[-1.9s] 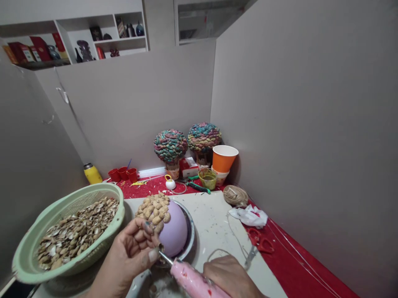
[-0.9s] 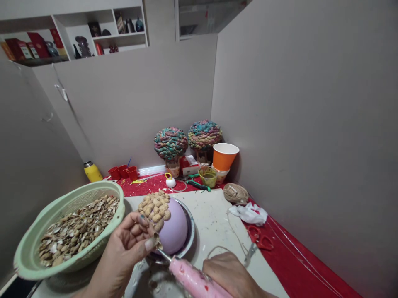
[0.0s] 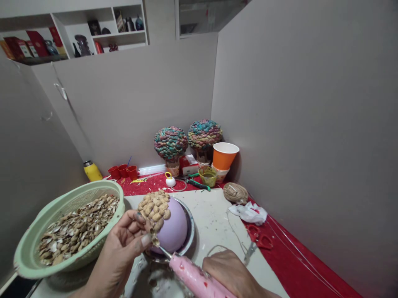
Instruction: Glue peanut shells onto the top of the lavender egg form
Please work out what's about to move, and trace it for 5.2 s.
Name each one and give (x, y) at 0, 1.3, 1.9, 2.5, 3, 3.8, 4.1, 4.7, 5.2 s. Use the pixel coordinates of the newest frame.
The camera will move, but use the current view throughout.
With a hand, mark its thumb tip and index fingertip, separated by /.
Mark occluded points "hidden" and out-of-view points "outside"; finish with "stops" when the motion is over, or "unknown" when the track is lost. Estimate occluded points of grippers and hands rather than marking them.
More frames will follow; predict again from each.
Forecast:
pink hot glue gun: (196, 279) (216, 233) (200, 209) stops
peanut shell: (154, 238) (123, 224) (134, 226) hidden hidden hidden hidden hidden hidden
left hand: (153, 231)/(143, 222) (125, 224)/(117, 218) (130, 229)/(130, 221) (145, 242)/(157, 238) (143, 240)/(158, 234) (138, 213)/(146, 200) (143, 213)/(153, 201) (146, 218)/(154, 203) (145, 220)/(155, 204)
right hand: (184, 296)/(197, 292) (229, 238)/(228, 233) (167, 193)/(162, 187) (162, 198)/(155, 194) (163, 199)/(156, 194) (164, 206)/(159, 193) (157, 223)/(153, 226) (154, 225)/(152, 227) (155, 221)/(155, 228)

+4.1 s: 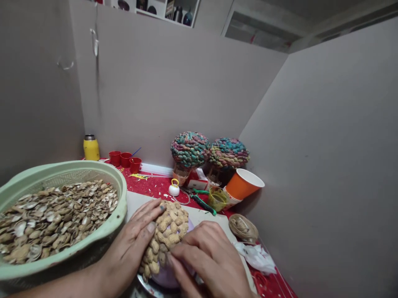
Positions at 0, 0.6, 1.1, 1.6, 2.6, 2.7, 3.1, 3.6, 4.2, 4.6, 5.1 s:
left hand: (153, 224)/(164, 210) (155, 231)/(166, 212) (154, 233)/(166, 215) (153, 233)/(166, 215) (158, 239)/(168, 216) (158, 239)/(168, 216) (152, 237)/(167, 217) (153, 236)/(167, 217) (168, 255)/(173, 221) (166, 250)/(172, 221) (167, 247)/(172, 221)
right hand: (179, 251)/(174, 253) (168, 246)/(165, 250) (170, 241)/(169, 252) (190, 252)/(181, 252) (180, 260)/(172, 253) (182, 260)/(175, 255) (177, 268)/(166, 247) (173, 277)/(162, 242) (185, 278)/(165, 243) (182, 264)/(162, 243) (176, 241)/(161, 242)

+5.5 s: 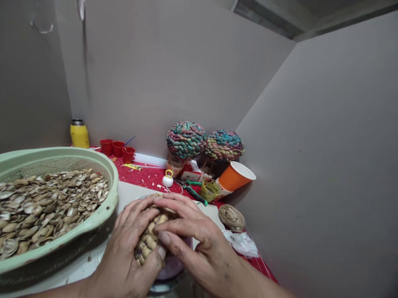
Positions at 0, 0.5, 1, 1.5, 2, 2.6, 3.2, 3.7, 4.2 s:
left hand: (158, 240)/(164, 215) (158, 233)/(165, 213) (156, 232)/(165, 212) (154, 235)/(163, 214) (152, 227)/(163, 214) (147, 224)/(162, 214) (143, 226)/(160, 210) (143, 225)/(159, 211) (144, 229)/(161, 212)
right hand: (163, 233)/(148, 237) (168, 232)/(152, 246) (189, 213)/(177, 208) (180, 236)/(171, 238) (179, 239)/(168, 242) (187, 243)/(173, 244) (180, 261)/(173, 216) (172, 227)/(173, 185) (167, 228)/(165, 189)

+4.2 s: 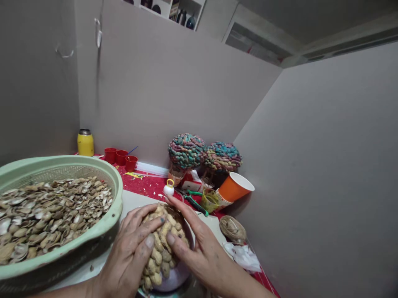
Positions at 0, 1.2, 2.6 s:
right hand: (171, 236)/(169, 198) (202, 265)/(202, 228) outside/(194, 241)

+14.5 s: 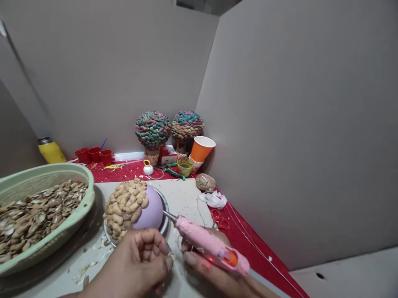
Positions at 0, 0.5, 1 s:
pink hot glue gun: (210, 246) (207, 248) (204, 250)

